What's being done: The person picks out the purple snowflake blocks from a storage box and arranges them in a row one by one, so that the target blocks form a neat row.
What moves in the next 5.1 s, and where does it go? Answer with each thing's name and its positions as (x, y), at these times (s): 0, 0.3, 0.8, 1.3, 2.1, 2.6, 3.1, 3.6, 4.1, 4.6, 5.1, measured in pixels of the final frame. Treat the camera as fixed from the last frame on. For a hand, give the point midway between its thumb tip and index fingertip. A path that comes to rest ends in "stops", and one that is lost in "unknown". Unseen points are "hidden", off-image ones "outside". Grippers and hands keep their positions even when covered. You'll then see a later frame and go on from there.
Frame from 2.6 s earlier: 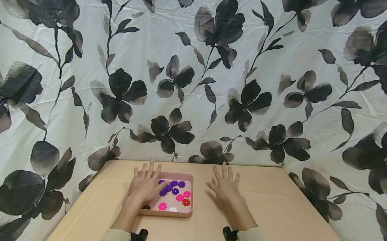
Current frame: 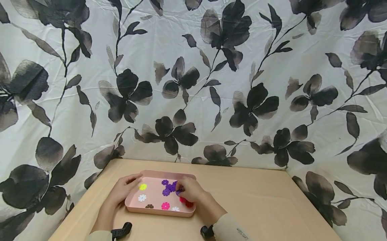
purple snowflake block: (178, 192) (180, 192) (184, 183) (201, 176) (204, 184) (203, 190) (203, 190) (203, 191) hidden hidden hidden
right hand: (176, 195) (176, 195) (181, 184) (201, 177) (203, 186) (202, 190) (203, 191) (202, 188) (191, 182) (179, 184) (177, 186)

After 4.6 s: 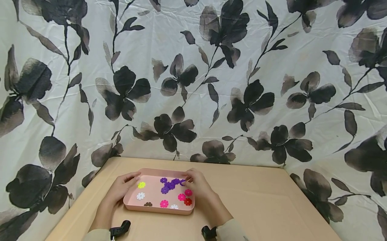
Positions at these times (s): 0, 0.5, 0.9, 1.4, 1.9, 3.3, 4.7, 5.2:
purple snowflake block: (183, 182) (183, 182) (183, 182) (182, 183) (182, 185) (190, 177) (210, 181) (211, 183)
right hand: (181, 180) (178, 182) (178, 183) (179, 186) (178, 188) (188, 178) (208, 182) (209, 185)

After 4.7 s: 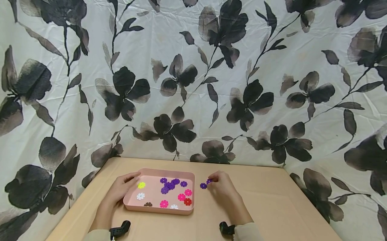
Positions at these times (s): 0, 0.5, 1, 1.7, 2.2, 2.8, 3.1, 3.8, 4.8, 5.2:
right hand: (208, 182) (208, 185) (208, 187) (202, 178) (189, 179) (180, 182) (179, 185) (179, 188) (179, 185) (184, 181)

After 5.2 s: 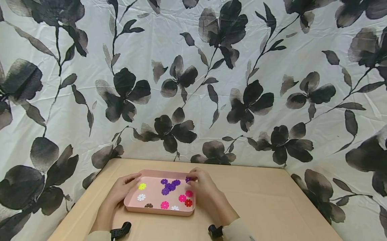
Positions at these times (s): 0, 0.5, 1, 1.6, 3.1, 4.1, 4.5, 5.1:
purple snowflake block: (188, 179) (194, 179) (205, 177) (216, 183) (219, 184) stops
right hand: (185, 182) (194, 180) (203, 179) (215, 184) (209, 177) (178, 184) (169, 186) (165, 189)

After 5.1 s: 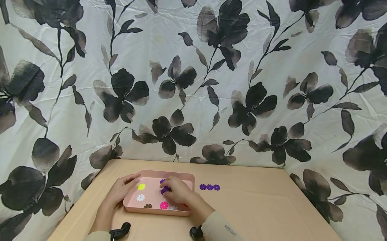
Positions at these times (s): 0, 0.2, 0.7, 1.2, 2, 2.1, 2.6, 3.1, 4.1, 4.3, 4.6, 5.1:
purple snowflake block: (164, 191) (164, 192) (163, 194) (163, 195) (171, 188) (174, 186) (184, 184) (200, 177) (220, 182) (222, 184) (223, 186) (223, 189)
right hand: (159, 193) (160, 195) (159, 199) (158, 201) (168, 191) (170, 189) (181, 186) (198, 180) (220, 183) (221, 186) (222, 188) (222, 190)

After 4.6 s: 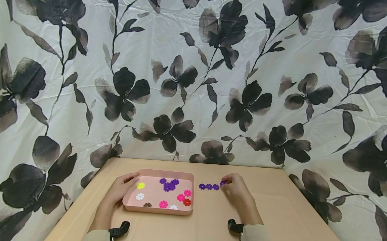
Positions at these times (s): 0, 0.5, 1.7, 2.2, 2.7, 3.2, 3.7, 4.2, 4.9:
right hand: (222, 185) (221, 188) (201, 175) (186, 179) (171, 183) (166, 185) (167, 189) stops

